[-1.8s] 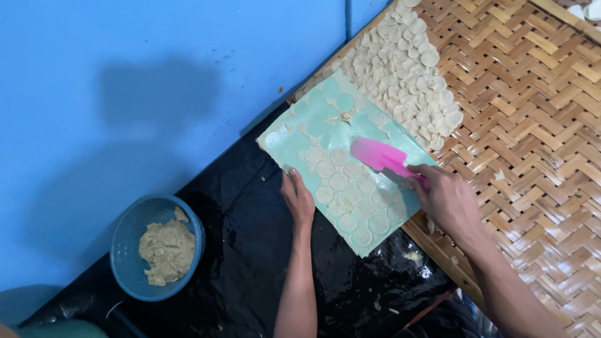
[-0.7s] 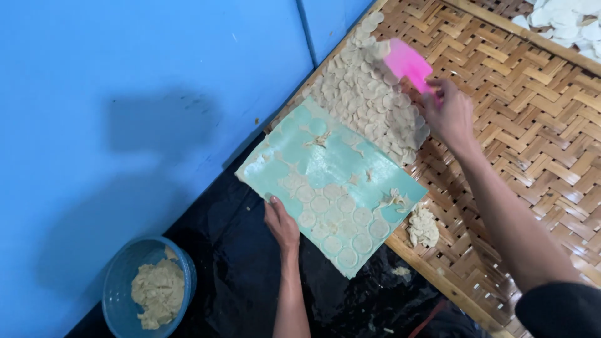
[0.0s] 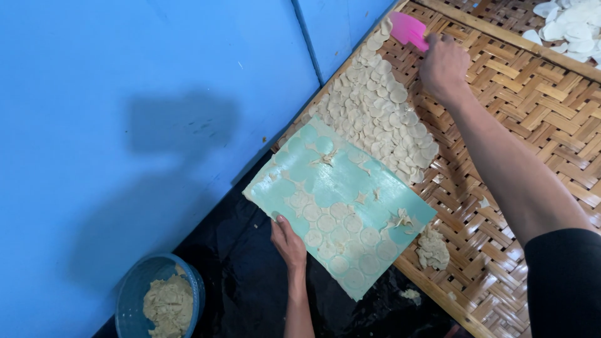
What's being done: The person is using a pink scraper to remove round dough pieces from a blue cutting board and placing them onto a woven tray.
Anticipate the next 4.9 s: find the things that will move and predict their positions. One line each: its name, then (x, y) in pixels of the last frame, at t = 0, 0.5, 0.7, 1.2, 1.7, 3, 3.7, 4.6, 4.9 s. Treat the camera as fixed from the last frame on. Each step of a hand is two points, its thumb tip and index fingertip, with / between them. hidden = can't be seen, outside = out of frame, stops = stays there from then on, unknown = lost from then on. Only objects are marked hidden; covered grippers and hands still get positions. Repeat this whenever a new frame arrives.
pink plastic scraper: (411, 32) (413, 32) (418, 30) (362, 124) (342, 203) (332, 196) (336, 204) (348, 186) (388, 121)
round dough piece: (312, 212) (312, 212) (312, 212) (312, 212) (312, 212) (312, 212) (312, 212) (314, 177) (357, 106)
right hand: (428, 55)/(430, 40) (425, 64)/(429, 39) (434, 60)/(433, 38) (395, 150)/(389, 138) (373, 226)/(369, 210) (362, 218)/(355, 202) (363, 226)/(361, 212) (382, 210)/(374, 200) (418, 153)/(414, 143)

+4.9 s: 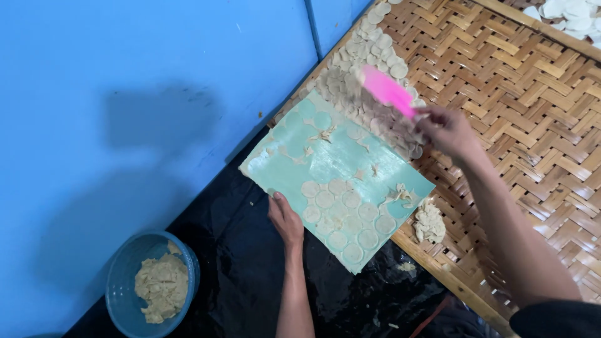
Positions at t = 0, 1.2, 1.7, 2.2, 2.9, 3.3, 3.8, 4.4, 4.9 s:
pink plastic scraper: (390, 92) (411, 27) (365, 93) (348, 190) (347, 188) (342, 188) (378, 145) (425, 52) (413, 21)
round dough piece: (360, 75) (382, 25) hidden hidden hidden hidden hidden hidden hidden
round dough piece: (325, 199) (325, 199) (325, 199) (325, 199) (325, 199) (305, 185) (345, 132) (397, 37) (386, 13)
right hand: (419, 124)/(414, 115) (430, 47)/(431, 36) (402, 116)/(393, 107) (379, 210)/(377, 198) (377, 206)/(374, 196) (373, 208)/(368, 197) (407, 175)/(402, 163) (442, 78)/(444, 69) (426, 40)/(429, 34)

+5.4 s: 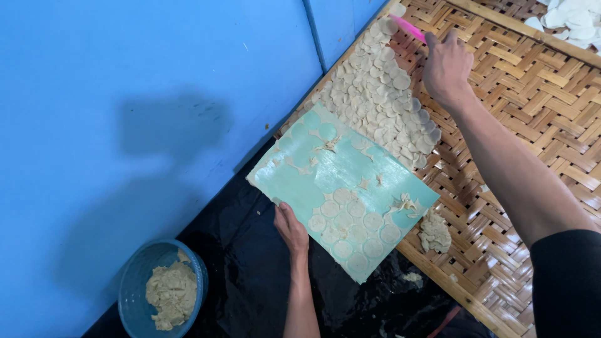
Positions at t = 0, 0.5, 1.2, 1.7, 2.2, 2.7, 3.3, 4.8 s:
pink plastic scraper: (411, 30) (378, 114) (350, 223) (347, 224) (345, 220) (348, 227) (401, 119) (401, 172)
round dough piece: (317, 223) (317, 223) (317, 223) (317, 223) (317, 223) (317, 226) (368, 104) hidden
left hand: (283, 203)/(287, 193) (280, 207)/(287, 198) (280, 209)/(288, 200) (280, 209)/(287, 199) (280, 209)/(287, 199) (280, 209)/(287, 200) (279, 212)/(289, 206) (308, 217)/(312, 211)
right hand: (437, 57)/(428, 36) (412, 139)/(404, 128) (388, 249)/(377, 230) (385, 245)/(375, 227) (383, 245)/(372, 226) (384, 245)/(375, 231) (429, 144)/(424, 134) (434, 207)/(430, 190)

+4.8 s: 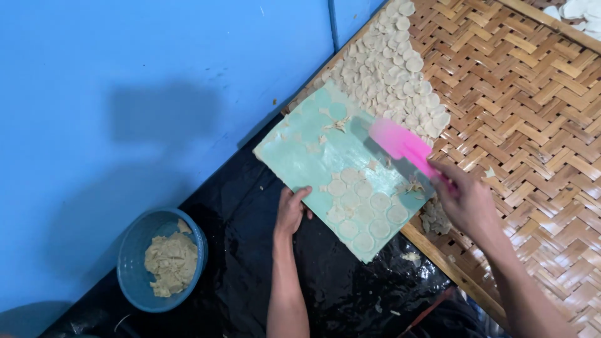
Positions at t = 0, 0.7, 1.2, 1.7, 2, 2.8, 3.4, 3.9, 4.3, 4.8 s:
pink plastic scraper: (405, 145) (384, 179) (374, 171) (390, 150) (376, 169) (369, 162) (429, 37) (429, 27) (400, 115) (398, 174)
blue-green cutting board: (346, 169) (329, 154) (328, 156) (327, 154) (326, 155) stops
round dough piece: (350, 176) (350, 176) (350, 176) (350, 176) (350, 176) (337, 152) (404, 20) (400, 26) hidden hidden
left hand: (307, 187)/(311, 182) (312, 191)/(325, 195) (309, 193)/(322, 197) stops
right hand: (435, 181)/(432, 164) (417, 214)/(413, 198) (401, 207)/(399, 185) (416, 188)/(416, 167) (403, 197)/(401, 182) (405, 188)/(399, 173) (442, 62)/(445, 51) (438, 58)/(446, 33) (434, 144)/(425, 127) (425, 202)/(422, 187)

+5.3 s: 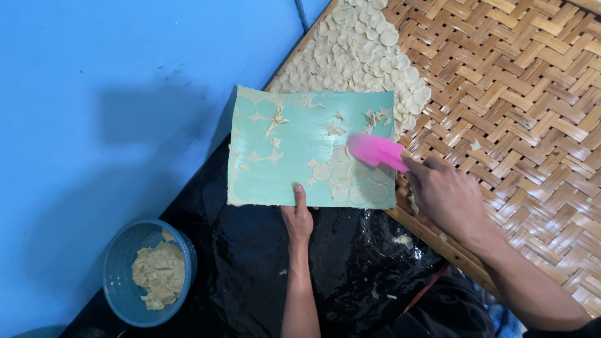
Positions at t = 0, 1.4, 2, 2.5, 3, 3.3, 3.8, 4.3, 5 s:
pink plastic scraper: (380, 152) (378, 126) (412, 14) (421, 12) (366, 165) (362, 160) (371, 156) (360, 167) (366, 155)
round dough piece: (342, 154) (341, 115) (382, 2) (381, 4) hidden hidden hidden hidden hidden
round dough piece: (321, 172) (321, 172) (321, 172) (321, 172) (321, 172) (321, 172) (321, 172) (321, 172) (329, 148)
right hand: (409, 178)/(404, 160) (412, 155)/(404, 142) (430, 37)/(431, 28) (444, 53)/(440, 24) (401, 186)/(399, 171) (398, 181)/(391, 163) (406, 181)/(402, 167) (394, 185)/(390, 172) (408, 179)/(400, 169)

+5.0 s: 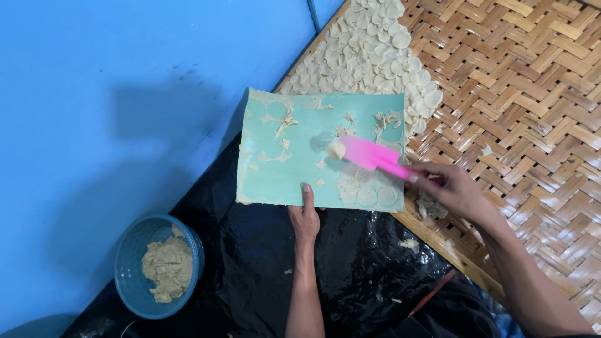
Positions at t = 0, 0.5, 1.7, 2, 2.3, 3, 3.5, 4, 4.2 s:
pink plastic scraper: (373, 157) (430, 29) (387, 169) (388, 172) (385, 170) (378, 163) (428, 76) (438, 35) (435, 27)
round dough piece: (336, 149) (400, 13) hidden hidden hidden hidden hidden hidden hidden
round dough piece: hidden (348, 174) (348, 174) (348, 174) (348, 174) (344, 156) (395, 59) (405, 23) (404, 21)
right hand: (416, 182)/(407, 172) (449, 57)/(452, 47) (425, 197)/(420, 180) (425, 200)/(420, 183) (422, 195)/(418, 179) (421, 190)/(412, 179) (453, 108)/(453, 97) (456, 61)/(458, 51) (462, 59)/(458, 39)

